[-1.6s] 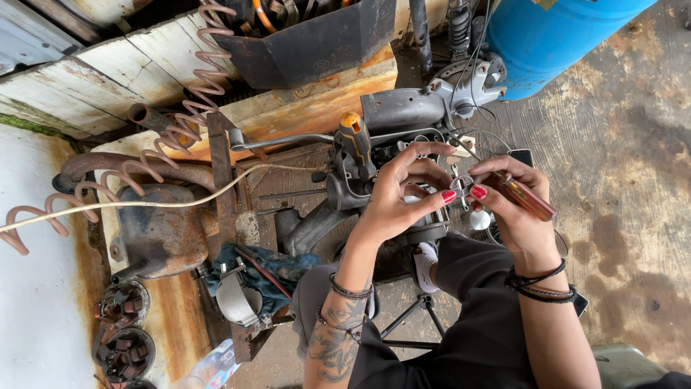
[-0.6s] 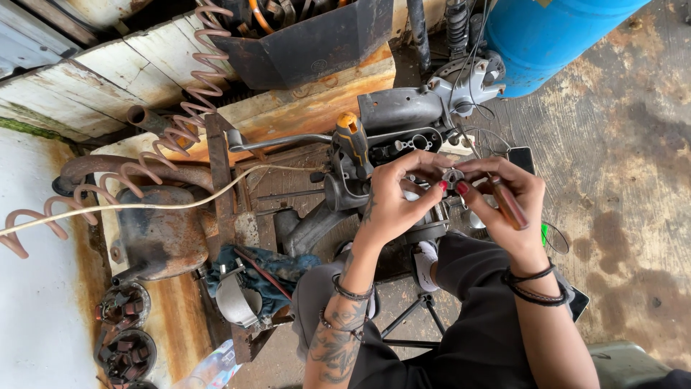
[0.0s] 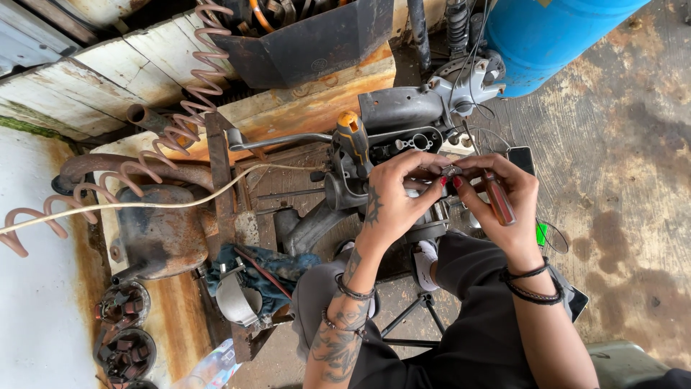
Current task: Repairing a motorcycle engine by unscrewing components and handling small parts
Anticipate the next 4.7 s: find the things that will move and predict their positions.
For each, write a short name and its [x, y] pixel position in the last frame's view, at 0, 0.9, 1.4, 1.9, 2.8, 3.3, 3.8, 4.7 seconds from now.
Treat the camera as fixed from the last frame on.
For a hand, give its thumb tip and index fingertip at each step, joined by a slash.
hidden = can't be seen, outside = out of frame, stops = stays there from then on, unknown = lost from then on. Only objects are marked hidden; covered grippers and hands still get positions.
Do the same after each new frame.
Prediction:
small thin metal ring: [450, 174] [453, 180] [458, 188] [459, 188] [459, 189] [458, 186] stops
left hand: [443, 179]/[450, 159] [445, 185]/[452, 166] [450, 200]/[452, 179] [451, 199]/[452, 179] [450, 199]/[450, 182] [450, 195]/[450, 181] [448, 189]/[448, 178] [450, 187]/[449, 178]
right hand: [455, 177]/[459, 165] [463, 181]/[467, 182] [469, 188]/[469, 187] [469, 186]/[468, 183] [469, 187]/[469, 185] [468, 185]/[469, 185] [466, 177]/[468, 187] [468, 180]/[469, 194]

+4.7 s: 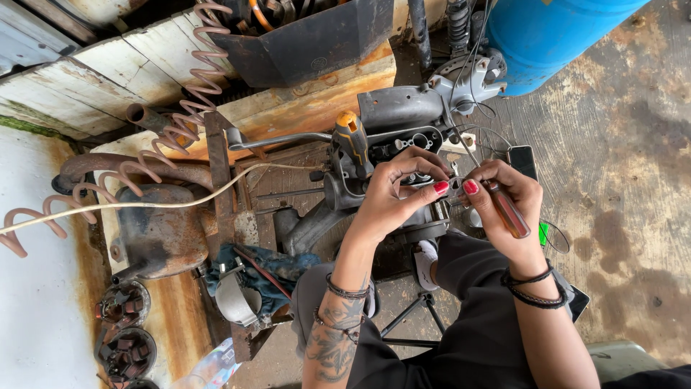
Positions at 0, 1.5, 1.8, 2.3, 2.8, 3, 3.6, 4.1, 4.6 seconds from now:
red-handled screwdriver: [496, 192] [483, 198] [482, 198] [482, 198] [481, 199] [485, 201] [514, 194] [501, 182] [505, 189]
small thin metal ring: [455, 183] [443, 183] [443, 183] [443, 183] [443, 184] [442, 186] [416, 155] [416, 159] [423, 162]
left hand: [449, 187]/[448, 179] [436, 187]/[444, 178] [435, 188]/[441, 178] [435, 189]/[441, 179] [436, 185]/[444, 177] [437, 185]/[444, 179] [412, 157]/[421, 150] [418, 160]/[416, 152] [427, 166]/[423, 163]
right hand: [467, 181]/[469, 194] [453, 182]/[459, 191] [453, 182]/[458, 191] [453, 182]/[459, 191] [443, 187]/[442, 179] [445, 190]/[445, 181] [499, 165]/[472, 169] [475, 161]/[479, 174] [485, 159]/[469, 150]

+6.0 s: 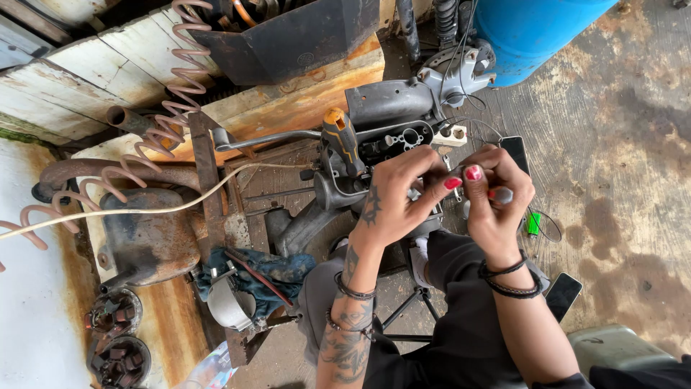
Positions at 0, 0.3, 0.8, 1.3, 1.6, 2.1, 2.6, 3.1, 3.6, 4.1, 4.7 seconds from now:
red-handled screwdriver: [493, 193] [489, 195] [505, 202] [501, 199] [494, 197] [489, 187] [493, 189] [502, 194] [496, 192] [503, 193] [497, 196]
small thin metal ring: [460, 173] [458, 174] [458, 195] [462, 185] [459, 176] [454, 165] [458, 168] [460, 174] [457, 171] [461, 170] [454, 170]
left hand: [453, 173]/[449, 181] [455, 178]/[458, 188] [457, 188]/[455, 202] [457, 177]/[456, 192] [459, 172]/[456, 182] [453, 170]/[444, 175] [456, 176]/[450, 186] [451, 171]/[452, 176] [447, 173]/[445, 174] [452, 174]/[451, 171] [442, 169]/[443, 171]
right hand: [471, 162]/[464, 177] [470, 165]/[462, 184] [486, 173]/[464, 198] [480, 173]/[468, 196] [470, 169]/[469, 194] [470, 158]/[462, 178] [473, 160]/[465, 177] [482, 161]/[476, 175] [475, 162]/[471, 173] [477, 161]/[473, 173] [463, 168]/[464, 178]

